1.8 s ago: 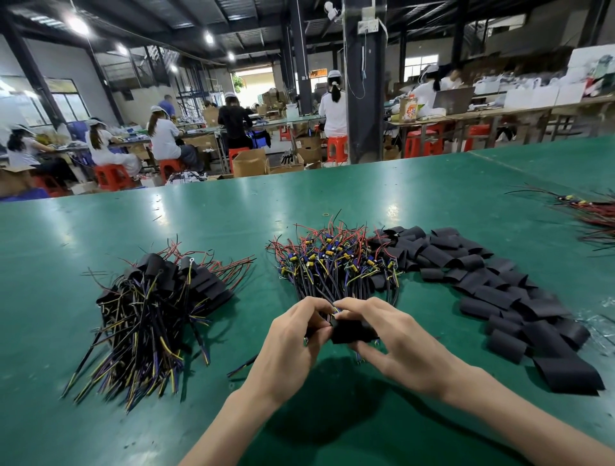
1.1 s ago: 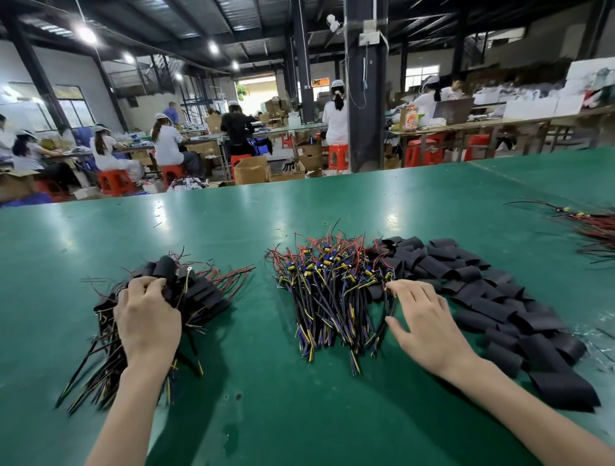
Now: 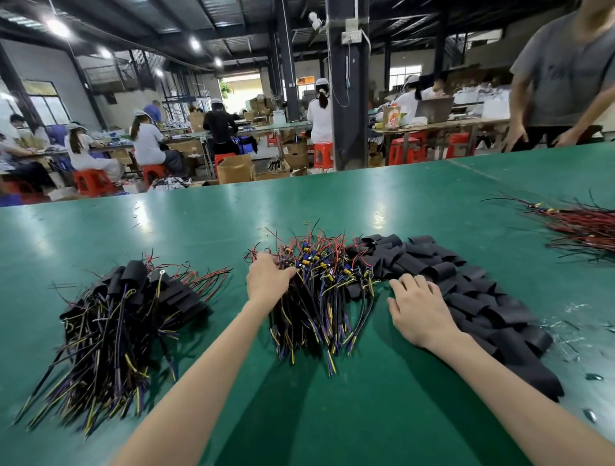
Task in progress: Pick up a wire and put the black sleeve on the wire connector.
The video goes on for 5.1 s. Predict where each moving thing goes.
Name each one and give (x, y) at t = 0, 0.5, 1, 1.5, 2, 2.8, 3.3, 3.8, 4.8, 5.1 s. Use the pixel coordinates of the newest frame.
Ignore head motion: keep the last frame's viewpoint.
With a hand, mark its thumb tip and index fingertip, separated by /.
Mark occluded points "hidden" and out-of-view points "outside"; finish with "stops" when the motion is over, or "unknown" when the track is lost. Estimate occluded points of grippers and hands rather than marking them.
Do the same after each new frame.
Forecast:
wire with small circuit board: (280, 265) (288, 251) (287, 221) (264, 248) (263, 310) (278, 320) (277, 316) (274, 312) (299, 331) (292, 338)
black sleeve: hidden hidden (391, 289) (385, 287) (379, 294) (375, 297) (355, 309) (348, 314) (341, 327) (366, 306)
left hand: (292, 265)/(273, 262) (285, 248)/(292, 242) (289, 220)/(291, 218) (254, 246)/(262, 239) (273, 310)/(269, 305) (307, 320)/(311, 311) (301, 307)/(308, 308) (293, 300)/(302, 298) (326, 335)/(326, 303) (295, 346)/(292, 333)
right hand: (387, 295)/(389, 282) (390, 298)/(388, 282) (391, 297)/(390, 285) (378, 300)/(384, 274) (371, 304)/(375, 277) (364, 308)/(369, 282) (345, 322)/(344, 290) (337, 326)/(336, 291) (341, 331)/(330, 314) (365, 311)/(356, 301)

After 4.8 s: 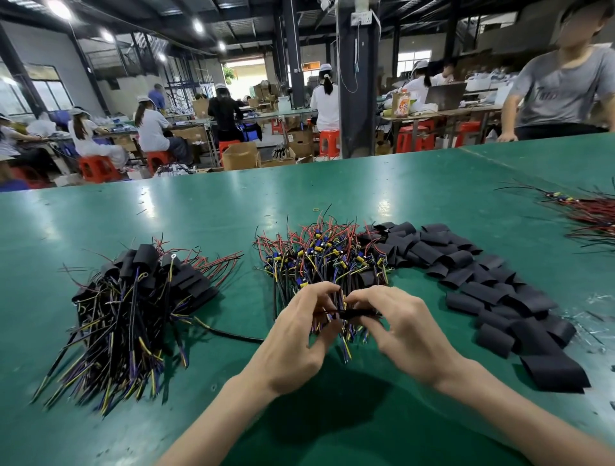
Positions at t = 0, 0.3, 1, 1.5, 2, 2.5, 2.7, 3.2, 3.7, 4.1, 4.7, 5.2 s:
wire with small circuit board: (315, 316) (306, 324) (307, 302) (317, 306) (323, 311) (328, 318) (329, 319) (329, 317) (324, 313) (322, 308) (324, 312) (329, 325)
black sleeve: (358, 313) (383, 293) (372, 298) (356, 313) (352, 316) (355, 321) (355, 323) (354, 320) (341, 312) (343, 307) (343, 312) (343, 325)
left hand: (343, 321)/(343, 288) (309, 331)/(306, 319) (311, 309)/(314, 295) (329, 315)/(327, 300) (328, 319)/(332, 303) (335, 325)/(338, 308) (335, 327)/(341, 310) (335, 324)/(338, 311) (323, 314)/(331, 309) (318, 310)/(320, 307) (316, 315)/(323, 316) (328, 332)/(337, 321)
right hand: (358, 317)/(347, 299) (381, 298)/(373, 287) (363, 307)/(367, 292) (350, 322)/(352, 306) (347, 325)/(353, 310) (347, 331)/(354, 316) (348, 333)/(352, 318) (345, 328)/(349, 316) (355, 309)/(346, 303) (361, 306)/(355, 302) (358, 313)/(351, 303) (349, 323)/(340, 306)

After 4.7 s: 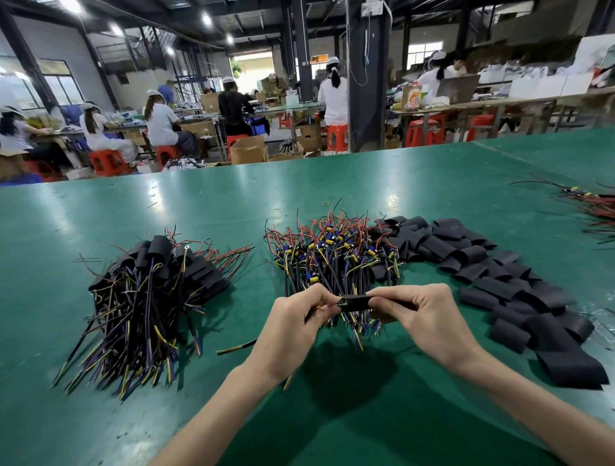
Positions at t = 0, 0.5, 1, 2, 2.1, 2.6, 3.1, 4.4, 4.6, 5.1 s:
wire with small circuit board: (337, 304) (342, 316) (337, 301) (336, 307) (336, 307) (340, 309) (190, 232) hidden hidden hidden
black sleeve: (357, 303) (357, 316) (356, 300) (354, 302) (354, 302) (358, 304) (210, 218) (147, 241) stops
wire with small circuit board: hidden hidden hidden hidden hidden hidden hidden (305, 313) (306, 298) (278, 295)
left hand: (329, 306)/(336, 307) (341, 323)/(350, 312) (339, 305)/(351, 292) (331, 307)/(341, 297) (330, 307)/(340, 297) (330, 306)/(341, 302) (193, 239)/(197, 229) (316, 287)/(300, 285) (315, 298)/(312, 287) (275, 297)/(285, 289)
right hand: (371, 304)/(365, 295) (362, 315)/(354, 298) (369, 302)/(366, 292) (363, 304)/(367, 300) (365, 305)/(369, 300) (366, 307)/(371, 306) (367, 298)/(367, 271) (374, 293)/(367, 282) (436, 292)/(436, 264) (428, 281)/(432, 275)

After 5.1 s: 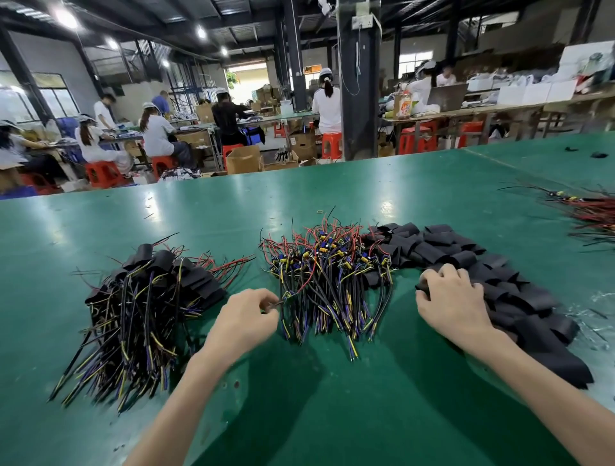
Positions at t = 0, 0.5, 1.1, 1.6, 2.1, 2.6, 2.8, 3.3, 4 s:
wire with small circuit board: (273, 305) (279, 296) (287, 311) (296, 302) (290, 301) (297, 305) (299, 309) (298, 308) (312, 312)
black sleeve: (423, 287) (408, 300) (399, 305) (386, 297) (379, 293) (379, 293) (380, 291) (378, 290) (352, 315)
left hand: (270, 306)/(280, 299) (277, 302)/(281, 297) (293, 309)/(299, 302) (309, 299)/(324, 282) (313, 291)/(317, 288) (318, 294)/(320, 289) (321, 296)/(323, 290) (321, 298)/(324, 289) (329, 314)/(335, 306)
right hand: (420, 288)/(424, 282) (407, 301)/(407, 287) (395, 308)/(401, 292) (374, 307)/(378, 282) (372, 308)/(371, 281) (366, 308)/(367, 285) (367, 306)/(369, 280) (368, 307)/(368, 277) (355, 331)/(343, 302)

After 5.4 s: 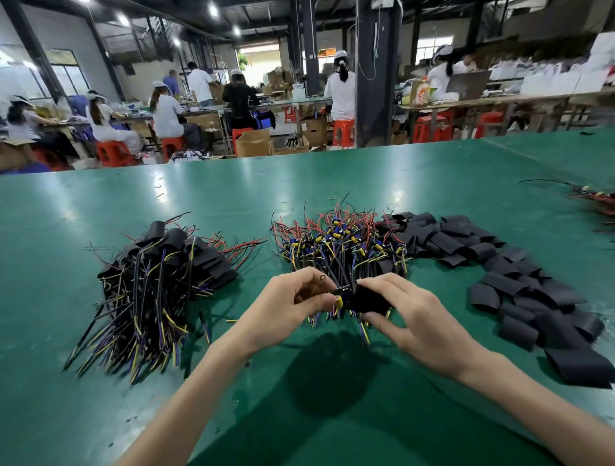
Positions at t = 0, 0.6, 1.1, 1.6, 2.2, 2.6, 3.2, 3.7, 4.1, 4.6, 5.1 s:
wire with small circuit board: (333, 299) (332, 301) (252, 230) (149, 262) hidden hidden hidden hidden hidden hidden hidden
black sleeve: (368, 299) (361, 307) (276, 219) (163, 231) (169, 229) stops
wire with small circuit board: hidden hidden hidden hidden hidden (293, 249) (310, 243) (303, 220) (311, 277) (293, 277) (298, 283)
black sleeve: hidden hidden hidden hidden hidden (429, 292) (415, 289) (413, 287) (406, 280) (408, 280) (407, 272)
left hand: (337, 298)/(335, 294) (337, 301)/(335, 289) (257, 238)/(258, 222) (158, 260)/(150, 238) (252, 246)/(248, 232) (295, 252)/(283, 249) (323, 234)/(287, 220) (303, 236)/(308, 215) (319, 281)/(316, 270) (298, 281)/(293, 274) (301, 288)/(299, 279)
right hand: (364, 316)/(355, 285) (359, 322)/(349, 292) (381, 284)/(393, 242) (423, 305)/(436, 296) (441, 301)/(436, 292) (432, 299)/(433, 288) (420, 297)/(419, 282) (409, 287)/(414, 274) (398, 285)/(404, 265) (404, 292)/(400, 256) (402, 284)/(403, 249)

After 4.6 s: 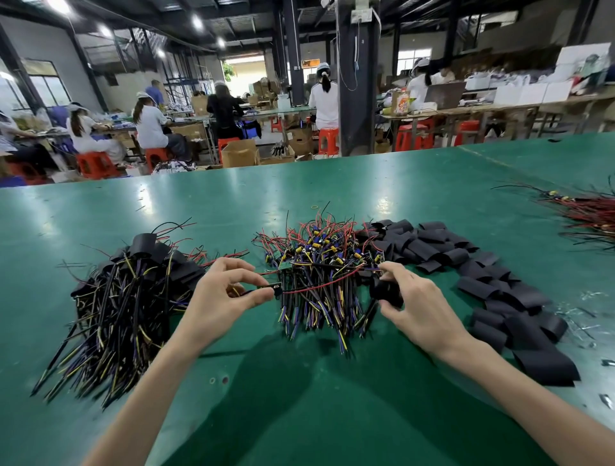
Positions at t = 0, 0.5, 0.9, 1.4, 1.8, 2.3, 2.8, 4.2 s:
wire with small circuit board: (270, 290) (275, 296) (284, 296) (298, 296) (302, 297) (276, 275) (280, 278) (316, 309)
black sleeve: (385, 289) (383, 282) (375, 286) (355, 304) (348, 310) (371, 289) (387, 273) (346, 307)
left hand: (274, 294)/(270, 287) (278, 301)/(276, 292) (290, 303)/(286, 292) (303, 301)/(298, 294) (309, 303)/(303, 296) (280, 280)/(276, 273) (281, 284)/(278, 271) (322, 313)/(315, 310)
right hand: (381, 300)/(376, 265) (379, 294)/(378, 259) (374, 300)/(366, 262) (352, 318)/(346, 276) (345, 323)/(343, 278) (362, 302)/(364, 263) (378, 283)/(389, 249) (347, 319)/(334, 277)

